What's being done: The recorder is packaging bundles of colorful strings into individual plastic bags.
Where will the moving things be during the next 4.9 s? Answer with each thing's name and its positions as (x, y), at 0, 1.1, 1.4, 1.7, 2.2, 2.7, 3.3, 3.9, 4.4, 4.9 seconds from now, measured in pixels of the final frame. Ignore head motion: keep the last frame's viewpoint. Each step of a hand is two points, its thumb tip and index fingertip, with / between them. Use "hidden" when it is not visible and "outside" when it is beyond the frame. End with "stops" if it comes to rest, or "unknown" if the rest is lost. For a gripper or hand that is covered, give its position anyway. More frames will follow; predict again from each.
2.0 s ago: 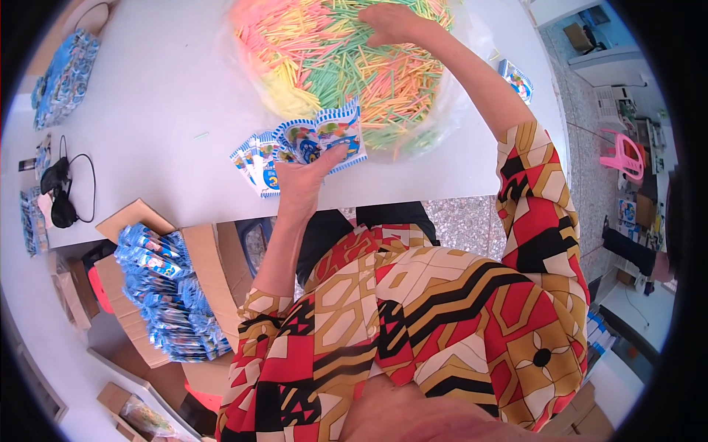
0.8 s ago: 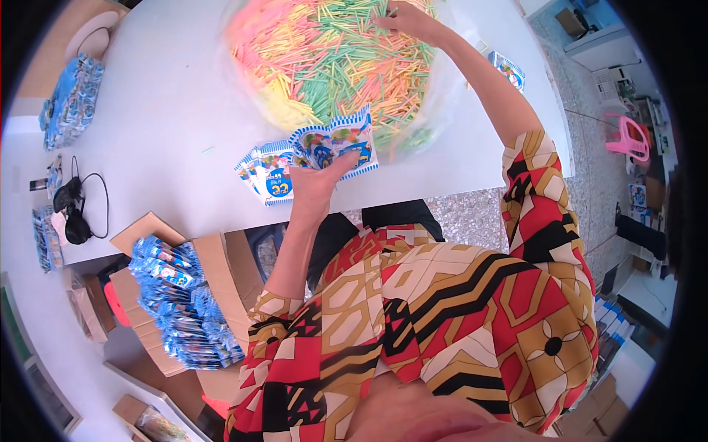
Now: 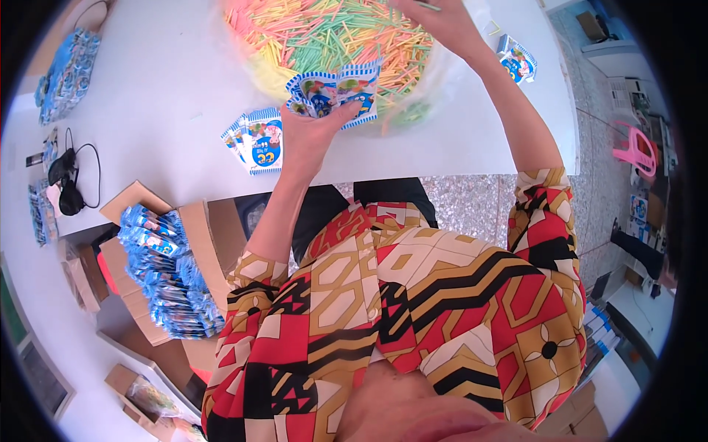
bunch of blue and white plastic bags: (334, 94) (337, 100) (336, 96) (330, 109) (333, 110) (323, 109) (321, 113) (321, 114) (330, 112) (331, 115)
left hand: (356, 106)/(343, 85) (362, 115)/(349, 95) (365, 111)/(350, 92) (360, 122)/(347, 106) (361, 121)/(351, 105) (348, 123)/(331, 104) (344, 128)/(328, 106) (346, 131)/(329, 107) (350, 129)/(332, 104) (356, 133)/(341, 108)
right hand: outside (375, 83)/(369, 60) (382, 103)/(372, 71) (377, 122)/(378, 111) (375, 117)/(370, 105) (395, 1)/outside outside outside outside outside

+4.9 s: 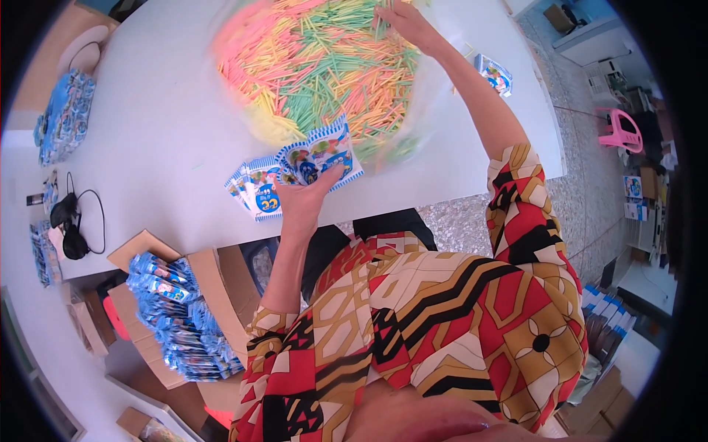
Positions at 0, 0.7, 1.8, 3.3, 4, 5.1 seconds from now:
bunch of blue and white plastic bags: (319, 155) (362, 153) (372, 71) (358, 113) (375, 129) (372, 129)
bundle of green strings: (383, 19) (473, 100) (373, 122) (444, 106) (442, 109) (422, 113)
single yellow string: hidden hidden hidden (447, 115) (445, 114) (455, 170)
left hand: (343, 168)/(327, 147) (375, 173)/(358, 143) (383, 78)/(366, 57) (375, 124)/(351, 98) (391, 142)/(372, 116) (387, 142)/(376, 130)
right hand: (387, 12)/(382, 7) (463, 98)/(454, 99) (370, 135)/(375, 126) (430, 96)/(428, 102) (431, 91)/(424, 90) (436, 46)/(409, 52)

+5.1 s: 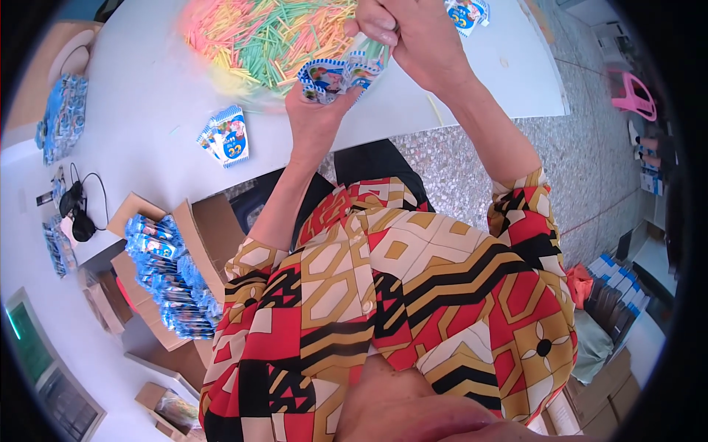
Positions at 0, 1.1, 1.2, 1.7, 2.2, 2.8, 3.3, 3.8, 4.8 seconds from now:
bunch of blue and white plastic bags: (337, 76) (339, 74) (337, 70) (329, 61) (313, 51) (313, 52) (304, 50) (311, 65) (311, 75)
bundle of green strings: (376, 46) (360, 34) (355, 28) (346, 9) hidden hidden hidden hidden hidden
left hand: (357, 89)/(344, 77) (354, 86)/(338, 67) (354, 82)/(339, 65) (348, 69)/(334, 51) (340, 63)/(320, 40) (335, 64)/(314, 39) (330, 61)/(315, 44) (334, 77)/(315, 57) (334, 86)/(320, 67)
right hand: outside outside outside outside/(288, 6) (279, 1)/(275, 20) (289, 12)/(271, 10) outside (432, 107)/(438, 100) (347, 28)/(336, 14)

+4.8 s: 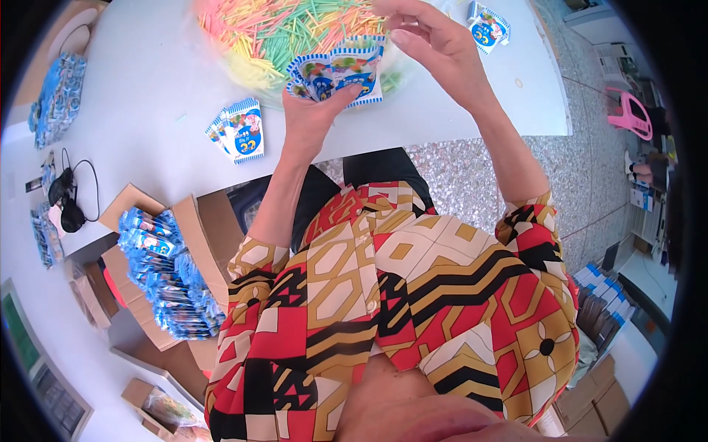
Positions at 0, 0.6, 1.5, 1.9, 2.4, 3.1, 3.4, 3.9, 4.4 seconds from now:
bunch of blue and white plastic bags: (337, 73) (340, 85) (349, 77) (333, 90) (327, 90) (293, 93) (283, 85) (288, 87) (303, 90)
single blue and white plastic bag: (361, 69) (446, 70) (373, 83) (364, 90) (361, 85) (311, 85) (307, 76) (311, 74) hidden
left hand: (360, 87)/(347, 65) (360, 84)/(358, 79) (380, 84)/(370, 70) (362, 99)/(353, 73) (364, 105)/(352, 81) (324, 101)/(304, 82) (318, 92)/(300, 76) (322, 92)/(303, 78) (339, 92)/(319, 70)
right hand: (390, 33)/(380, 16) (458, 55)/(450, 45) (398, 63)/(392, 53) (372, 79)/(367, 66) (370, 86)/(360, 65) outside (311, 34)/(307, 29) (325, 62)/(317, 38) (354, 66)/(359, 49)

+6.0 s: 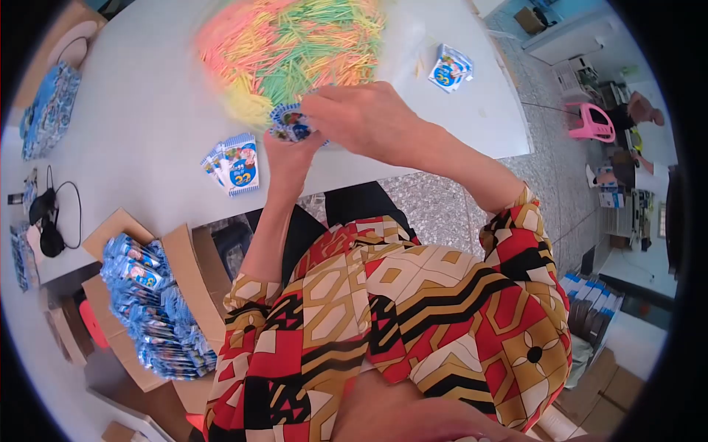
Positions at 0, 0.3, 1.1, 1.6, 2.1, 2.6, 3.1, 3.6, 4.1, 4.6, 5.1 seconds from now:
bunch of blue and white plastic bags: (290, 122) (296, 121) (272, 126) (274, 127) (267, 133) (272, 135) (275, 136) (277, 136) (281, 134) (281, 134) (295, 124)
left hand: (323, 127)/(310, 118) (320, 130)/(309, 113) (294, 132)/(284, 120) (296, 137)/(283, 125) (292, 141)/(278, 142) (296, 142)/(280, 142) (302, 142)/(287, 137) (305, 145)/(290, 129) (306, 143)/(293, 128) (311, 142)/(296, 127) (317, 138)/(305, 126)
right hand: (318, 125)/(312, 117) (321, 77)/(318, 70) (303, 47)/(303, 45) (300, 80)/(289, 73) (318, 49)/(315, 40) (314, 53)/(313, 50) (329, 40)/(334, 34) (345, 20)/(340, 24) (328, 23)/(330, 37) (330, 18)/(330, 33) outside

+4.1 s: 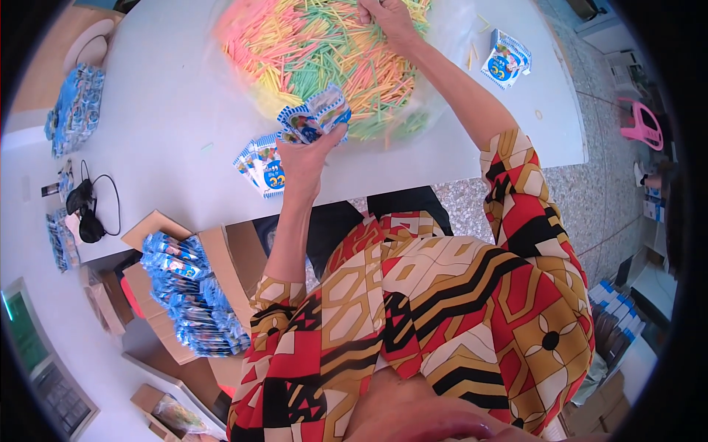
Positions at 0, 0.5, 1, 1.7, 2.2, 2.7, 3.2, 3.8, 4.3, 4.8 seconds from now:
bunch of blue and white plastic bags: (315, 116) (316, 116) (331, 105) (349, 103) (352, 105) (356, 103) (351, 101) (336, 92) (333, 92) (323, 108)
bundle of green and yellow strings: (377, 11) (380, 18) (383, 29) (372, 29) (367, 52) (365, 54) (362, 56) (346, 50) hidden hidden
left hand: (342, 126)/(329, 109) (347, 125)/(332, 109) (353, 120)/(341, 108) (371, 121)/(359, 105) (374, 119)/(363, 104) (370, 118)/(360, 108) (372, 117)/(360, 105) (360, 109)/(347, 94) (361, 112)/(346, 99) (359, 108)/(338, 76)
right hand: outside/(366, 13) outside/(366, 9) outside (344, 21)/(342, 51) outside/(348, 32) outside/(347, 36) outside/(343, 41) outside/(327, 45) (338, 9)/(334, 48) (340, 37)/(318, 61)

